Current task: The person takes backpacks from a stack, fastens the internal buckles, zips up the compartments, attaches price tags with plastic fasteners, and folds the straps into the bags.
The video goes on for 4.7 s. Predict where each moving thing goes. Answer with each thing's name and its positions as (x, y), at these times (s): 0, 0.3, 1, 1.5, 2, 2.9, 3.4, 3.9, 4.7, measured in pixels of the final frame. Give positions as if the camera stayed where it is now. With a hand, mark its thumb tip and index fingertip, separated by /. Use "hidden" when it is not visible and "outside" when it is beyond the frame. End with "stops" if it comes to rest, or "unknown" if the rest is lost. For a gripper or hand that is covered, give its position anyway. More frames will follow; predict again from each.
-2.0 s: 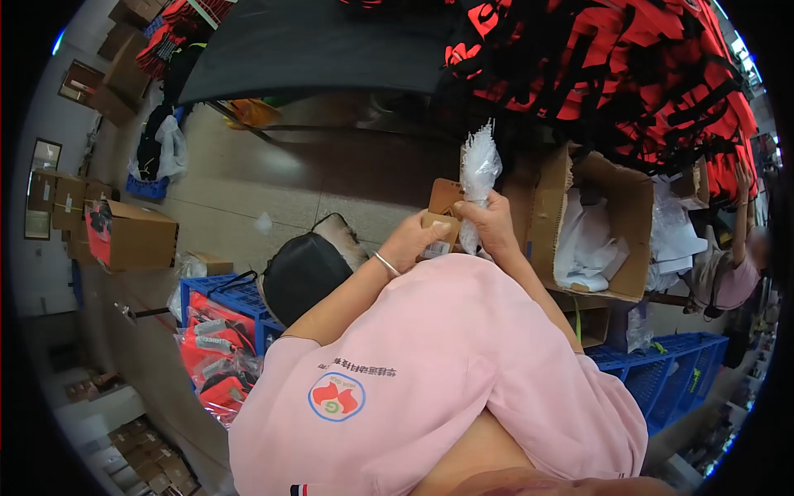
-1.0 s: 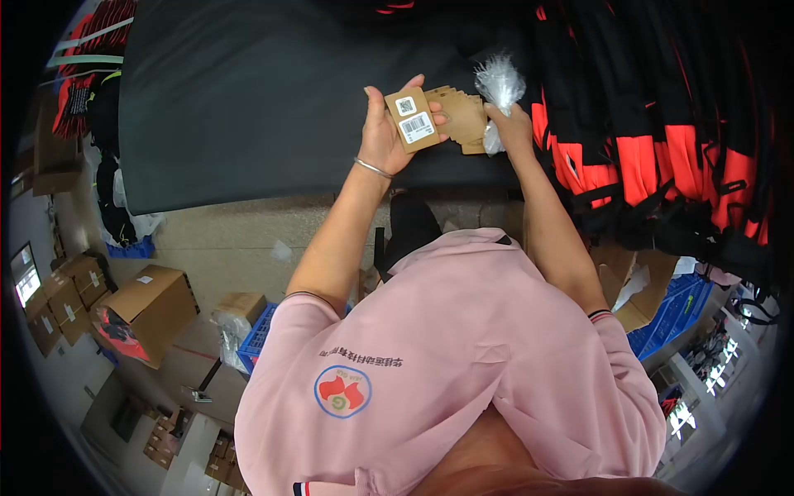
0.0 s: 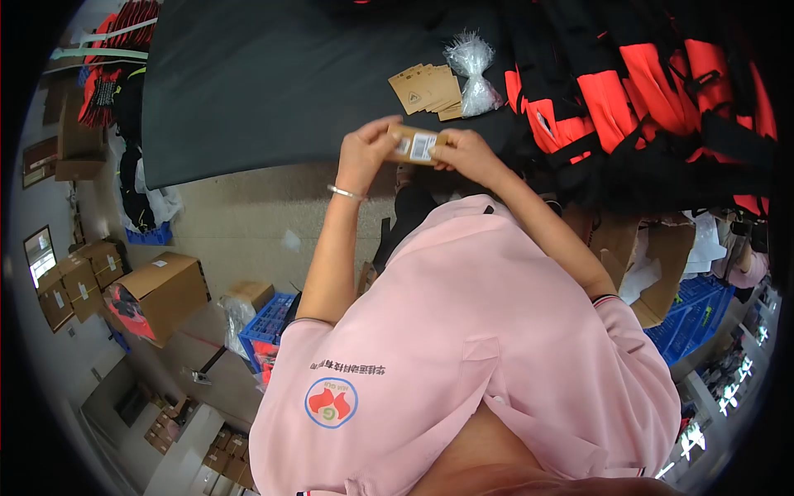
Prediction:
stack of brown tags with barcode labels: (414, 145) (414, 173) (401, 57) (407, 61) (411, 56) (411, 56) (411, 56) (411, 56) (430, 57)
stack of brown tags with printed logo: (428, 91) (428, 91) (422, 77) (417, 75) (417, 96) (495, 197) (540, 248) (560, 256) hidden
left hand: (396, 131)/(401, 123) (407, 185)/(395, 190) (395, 67)/(389, 64) (396, 87)/(395, 83) (421, 119)/(427, 96) (471, 189)/(476, 173) (497, 234)/(522, 227) (460, 167)/(466, 152) (421, 58)/(408, 43)
right hand: (433, 153)/(434, 155) (427, 166)/(429, 159) (438, 109)/(470, 98) (441, 108)/(449, 100) (445, 125)/(443, 118) (488, 171)/(480, 168) (501, 248)/(493, 249) (545, 263)/(543, 262) (490, 237)/(492, 237)

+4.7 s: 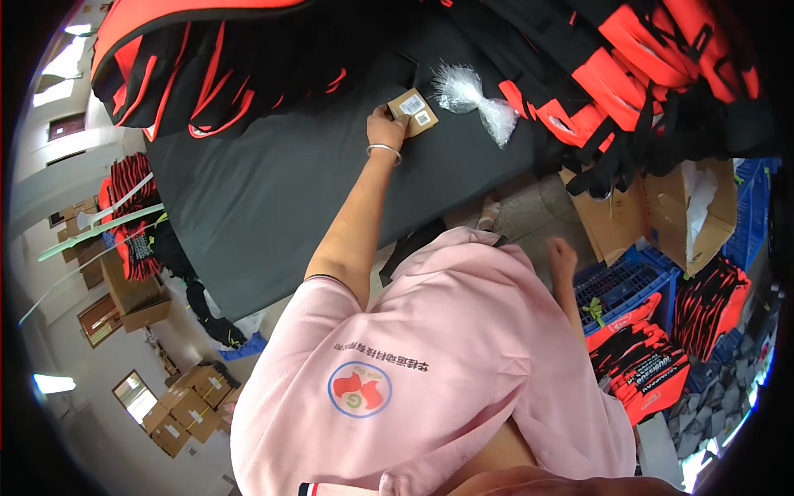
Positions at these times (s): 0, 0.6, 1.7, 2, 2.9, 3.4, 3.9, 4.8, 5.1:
neon orange and black backpack: (174, 25) (174, 25) (174, 25) (174, 25) outside (69, 218) (275, 231) (285, 203) (278, 218)
left hand: (405, 116)/(384, 107) (389, 171)/(389, 167) unknown
right hand: (550, 243)/(552, 241) (497, 125)/(502, 115) (491, 165)/(489, 157) (499, 173)/(496, 166) (517, 200)/(513, 195) (503, 184)/(497, 181) (472, 186)/(464, 185) (355, 243)/(315, 240) (354, 251)/(310, 242)

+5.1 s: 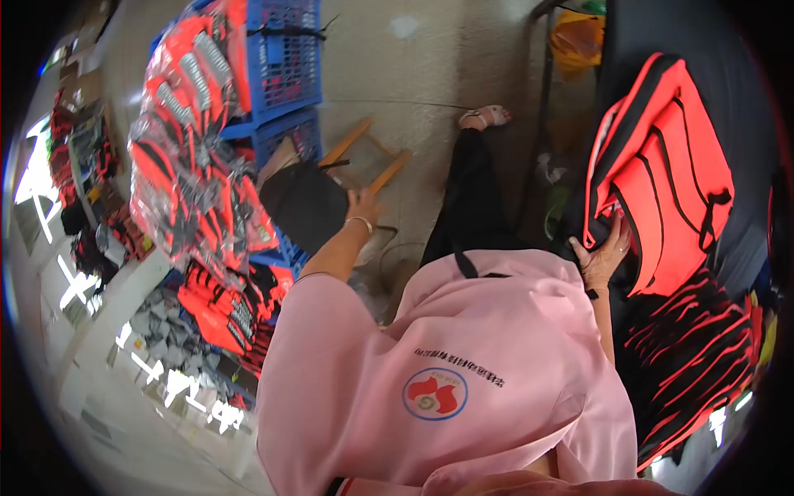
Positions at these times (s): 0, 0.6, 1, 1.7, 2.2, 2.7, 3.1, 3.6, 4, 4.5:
neon orange and black backpack: (660, 174) (647, 189) (642, 175) (647, 173) (650, 184) (648, 199) (644, 219) (629, 189) (627, 178) (637, 213)
wooden stool with black cushion: (313, 201) (335, 190) (392, 168) hidden hidden hidden hidden hidden hidden hidden
left hand: (371, 221)/(378, 203) (386, 200)/(388, 195) (451, 194)/(454, 190) (615, 111)/(599, 110) (612, 122)/(599, 104) (598, 111)/(594, 95) (595, 149)/(587, 141) (550, 75)/(550, 71) (564, 100)/(595, 85) (666, 122)/(678, 117)
right hand: (571, 238)/(622, 212) (571, 235)/(618, 216) (564, 239)/(606, 216) (566, 237)/(593, 218) (576, 235)/(613, 222) (555, 217)/(598, 222) (538, 210)/(579, 214) (597, 294)/(601, 298) (600, 284)/(604, 287) (577, 294)/(578, 292)

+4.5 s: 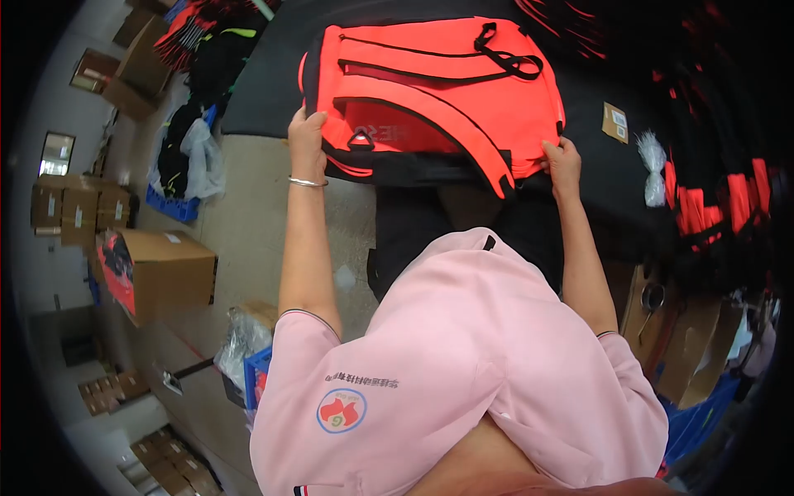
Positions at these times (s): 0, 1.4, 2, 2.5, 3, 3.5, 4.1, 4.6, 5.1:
neon orange and black backpack: (434, 99) (419, 114) (433, 121) (429, 127) (433, 127) (430, 128) (462, 149) (466, 156) (456, 118)
left hand: (325, 111)/(323, 98) (365, 173)/(358, 157) (379, 171)/(343, 142) (429, 164)/(414, 155) (434, 163)/(422, 164) (425, 155)/(415, 154) (442, 182)/(435, 166) (443, 184)/(455, 170) (471, 190)/(463, 166)
right hand: (546, 141)/(549, 139) (535, 182)/(540, 182) (417, 167)/(411, 156) (433, 141)/(429, 137) (464, 148)/(444, 142) (451, 170)/(444, 163) (460, 197)/(477, 203) (498, 215)/(495, 208) (474, 182)/(468, 171)

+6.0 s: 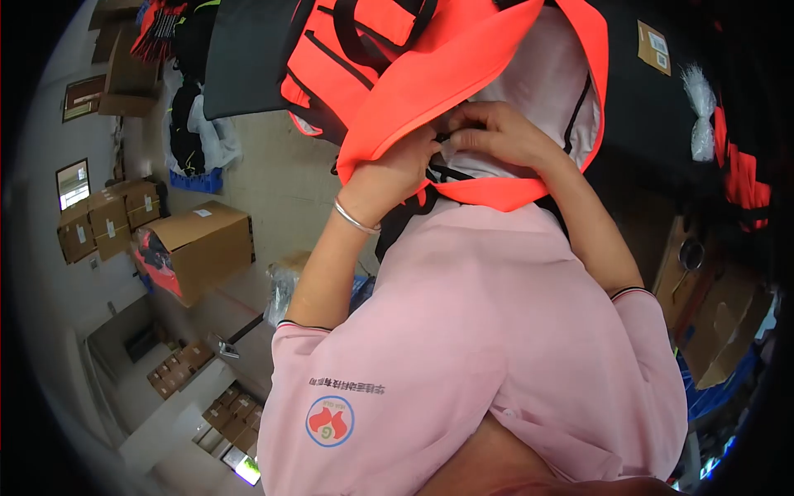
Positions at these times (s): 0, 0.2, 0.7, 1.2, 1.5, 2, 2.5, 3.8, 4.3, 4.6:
neon orange and black backpack: (447, 81) (448, 84) (446, 81) (443, 84) (442, 86) (437, 88) (447, 104) (427, 54) (412, 17) (412, 26)
left hand: (435, 146)/(429, 147) (443, 144)/(435, 140) (434, 148)/(430, 139) (422, 162)/(400, 132) (419, 157)/(401, 130) (402, 141)/(395, 129) (421, 154)/(415, 139) (324, 81)/(330, 73) (364, 78)/(359, 68) (376, 81)/(366, 72)
right hand: (457, 138)/(454, 136) (456, 144)/(452, 137) (455, 139)/(449, 133) (460, 137)/(452, 134) (457, 137)/(449, 134) (456, 132)/(448, 131) (457, 153)/(445, 152) (423, 149)/(422, 145) (373, 82)/(367, 78) (407, 87)/(402, 81)

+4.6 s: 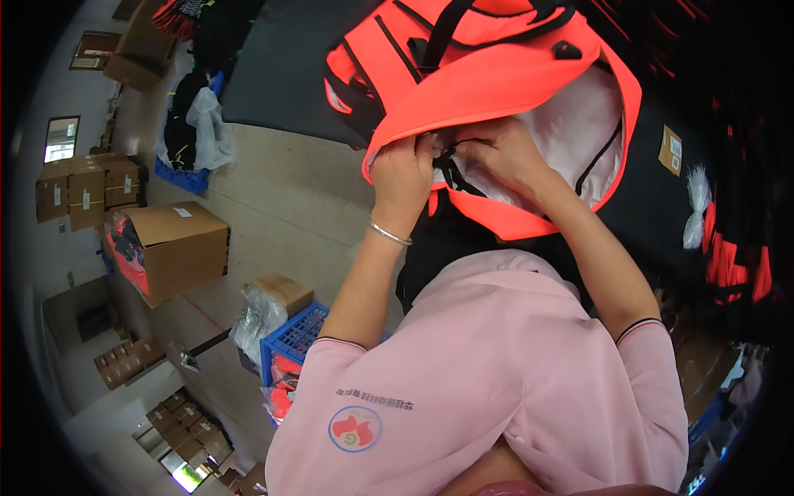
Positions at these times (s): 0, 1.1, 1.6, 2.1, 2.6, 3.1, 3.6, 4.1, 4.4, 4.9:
neon orange and black backpack: (484, 93) (503, 142) (505, 137) (521, 160) (527, 166) (532, 177) (536, 177) (559, 152) (567, 155) (544, 169)
left hand: (434, 139)/(424, 127) (480, 167)/(495, 159) (480, 177)/(494, 170) (487, 198)/(503, 195) (501, 203)/(519, 198) (513, 211)/(530, 209) (509, 224)/(525, 219) (515, 246)/(535, 232) (504, 222)/(520, 204) (507, 203)/(517, 191)
right hand: (463, 154)/(458, 145) (503, 184)/(494, 181) (502, 181)/(496, 177) (507, 207)/(501, 181) (524, 218)/(516, 209) (534, 225)/(528, 207) (535, 224)/(533, 202) (545, 207)/(539, 189) (528, 216)/(526, 191) (530, 223)/(529, 200)

